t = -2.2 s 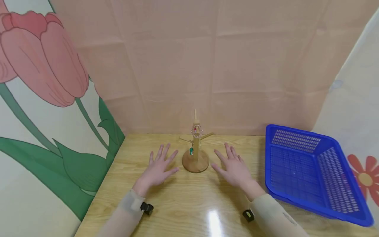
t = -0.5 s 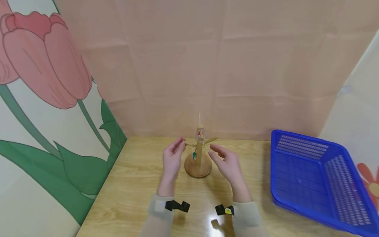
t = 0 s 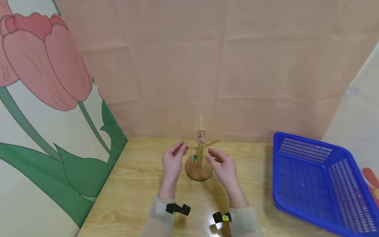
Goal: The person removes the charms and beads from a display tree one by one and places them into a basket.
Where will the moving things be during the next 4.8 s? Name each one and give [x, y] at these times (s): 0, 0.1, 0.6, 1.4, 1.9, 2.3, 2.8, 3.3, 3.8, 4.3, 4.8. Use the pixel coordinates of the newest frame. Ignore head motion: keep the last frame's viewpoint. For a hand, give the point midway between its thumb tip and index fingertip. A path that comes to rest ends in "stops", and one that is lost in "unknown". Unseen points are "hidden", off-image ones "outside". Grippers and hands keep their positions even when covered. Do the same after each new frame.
yellow-green beaded bracelet with yellow charm: [205, 151] [205, 151] [205, 151] [205, 151] [205, 151] [205, 153] [204, 153] [205, 153] [206, 153] [211, 152] [218, 150]
right hand: [214, 153] [215, 153] [213, 153] [213, 153] [212, 154] [212, 154] [210, 153] [211, 153] [214, 152] [219, 149] [228, 147]

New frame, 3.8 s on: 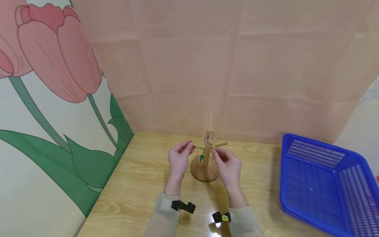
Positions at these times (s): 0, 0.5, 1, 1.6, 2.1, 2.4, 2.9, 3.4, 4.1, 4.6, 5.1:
yellow-green beaded bracelet with yellow charm: [213, 151] [218, 151] [225, 149] [233, 150] [237, 151] [239, 152] [250, 152] [272, 156] [304, 160] [305, 163] [304, 171]
right hand: [221, 150] [226, 148] [235, 146] [243, 146] [247, 145] [249, 145] [261, 146] [286, 148] [318, 154] [316, 157] [314, 166]

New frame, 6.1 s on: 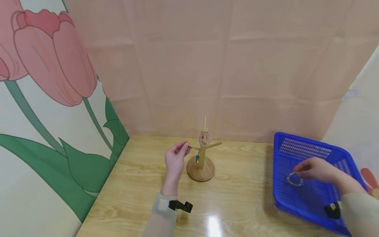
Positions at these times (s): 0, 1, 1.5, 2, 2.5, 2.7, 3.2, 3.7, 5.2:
right hand: [304, 173] [305, 172] [306, 168] [294, 154] [259, 154] [249, 156] [236, 151] [224, 141] [214, 136]

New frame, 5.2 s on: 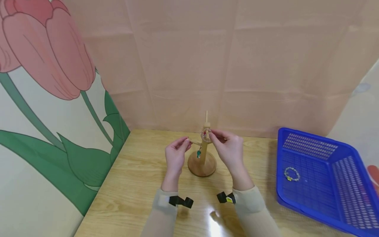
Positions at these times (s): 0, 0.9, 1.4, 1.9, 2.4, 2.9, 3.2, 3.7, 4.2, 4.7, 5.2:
pink beaded bracelet: [207, 136] [207, 138] [207, 141] [208, 144] [208, 143] [208, 143] [209, 145] [212, 150] [219, 151] [227, 149] [248, 145]
right hand: [217, 132] [219, 136] [219, 144] [221, 145] [221, 145] [220, 146] [221, 147] [222, 148] [230, 147] [237, 144] [258, 140]

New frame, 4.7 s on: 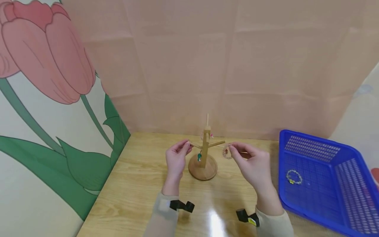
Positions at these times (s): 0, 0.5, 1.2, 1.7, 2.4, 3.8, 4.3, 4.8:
pink beaded bracelet: [228, 152] [249, 148] [271, 153] [285, 158] [304, 160] [317, 178] [314, 178] [314, 178]
right hand: [238, 147] [260, 143] [282, 147] [295, 152] [314, 156] [326, 173] stops

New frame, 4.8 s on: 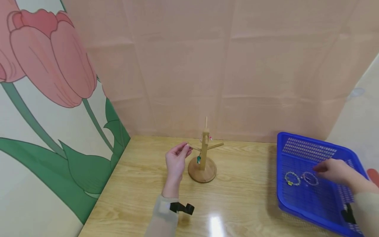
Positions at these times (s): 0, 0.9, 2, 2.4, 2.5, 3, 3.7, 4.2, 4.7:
right hand: [325, 173] [310, 160] [279, 146] [253, 141] [248, 140] [235, 140] [222, 141] [214, 139] [215, 139]

